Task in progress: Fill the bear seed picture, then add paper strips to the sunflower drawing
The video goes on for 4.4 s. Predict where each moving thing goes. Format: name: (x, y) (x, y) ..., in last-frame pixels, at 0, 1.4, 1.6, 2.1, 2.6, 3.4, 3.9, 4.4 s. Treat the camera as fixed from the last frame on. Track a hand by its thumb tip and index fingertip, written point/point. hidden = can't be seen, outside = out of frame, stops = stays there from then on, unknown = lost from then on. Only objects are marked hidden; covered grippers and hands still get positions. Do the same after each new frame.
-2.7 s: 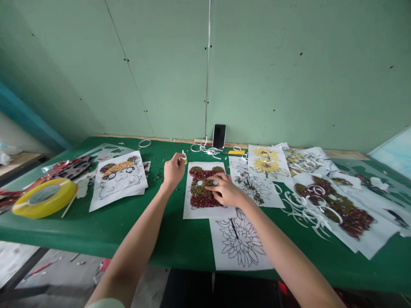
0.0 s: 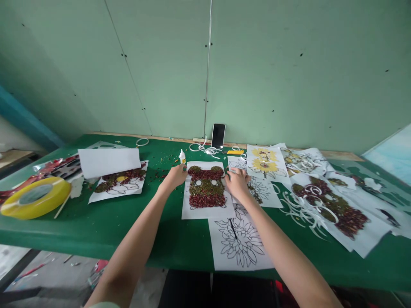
left hand: (185, 173)/(187, 169) (184, 170)/(186, 171) (184, 170)/(186, 172) (184, 166)/(184, 166) (180, 161)/(180, 164) stops
right hand: (227, 175)/(225, 176) (215, 181)/(222, 168) (215, 182)/(222, 168) (224, 178)/(225, 176) (224, 178)/(224, 178) (225, 175)/(223, 173) (224, 172)/(224, 169) (222, 172)/(221, 172)

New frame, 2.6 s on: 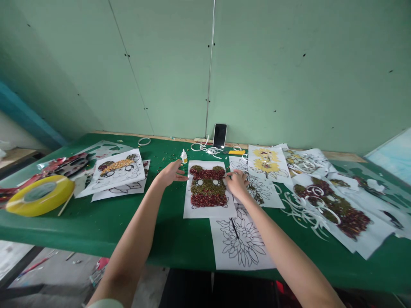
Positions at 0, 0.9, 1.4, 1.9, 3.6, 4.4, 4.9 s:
right hand: (226, 177)/(225, 178) (226, 175)/(224, 172) (226, 172)/(225, 169) (223, 172)/(222, 172) (226, 173)/(223, 174) stops

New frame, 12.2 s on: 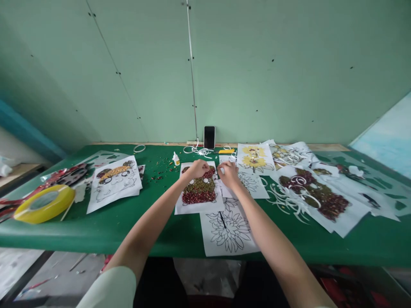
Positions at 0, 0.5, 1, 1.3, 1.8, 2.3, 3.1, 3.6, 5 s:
left hand: (207, 170)/(207, 173) (210, 171)/(212, 173) (210, 171)/(212, 174) (213, 172)/(212, 175) (206, 163)/(209, 166) (196, 160)/(202, 161) (196, 161)/(201, 161) (195, 161)/(202, 161) (172, 161)/(177, 159)
right hand: (218, 169)/(217, 171) (218, 169)/(217, 171) (218, 169)/(218, 172) (218, 170)/(217, 172) (217, 171)/(215, 174) (210, 176)/(210, 176) (210, 173)/(211, 176) (214, 169)/(213, 172) (215, 177)/(209, 176)

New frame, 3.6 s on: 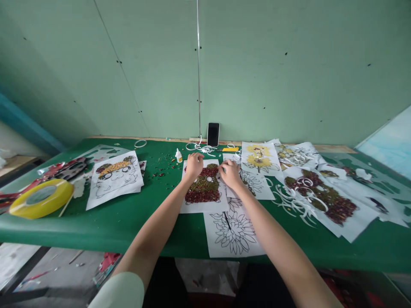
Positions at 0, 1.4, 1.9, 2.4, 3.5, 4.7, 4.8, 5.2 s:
left hand: (199, 158)/(205, 159) (175, 158)/(180, 156) (182, 165)/(178, 161) (180, 160)/(177, 161) (175, 167)/(176, 164) (181, 174)/(182, 171) stops
right hand: (218, 167)/(216, 170) (218, 176)/(212, 175) (224, 167)/(223, 163) (223, 169)/(220, 165) (217, 177)/(218, 176) (219, 178)/(220, 181) stops

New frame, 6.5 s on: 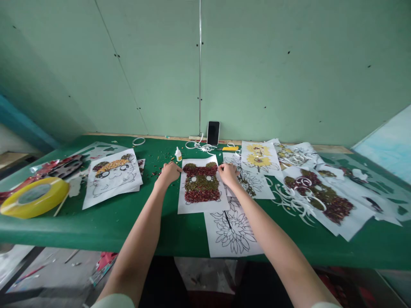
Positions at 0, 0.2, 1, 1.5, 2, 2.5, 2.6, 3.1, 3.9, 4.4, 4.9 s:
bear picture sheet covered in red and green seeds: (202, 184) (202, 183) (203, 182) (203, 182) (204, 181) (204, 181) (204, 181) (204, 180) (203, 172) stops
left hand: (177, 175)/(181, 172) (177, 171)/(181, 168) (182, 161)/(182, 161) (182, 163)/(181, 160) (181, 165)/(183, 162) (185, 165)/(187, 165) (186, 165)/(186, 165) (184, 160)/(185, 161) (181, 153)/(182, 155) stops
right hand: (219, 167)/(219, 171) (219, 166)/(218, 168) (220, 164)/(219, 166) (220, 164)/(219, 165) (220, 163)/(219, 165) (219, 163)/(220, 165) (219, 162)/(220, 166) (220, 162)/(220, 165) stops

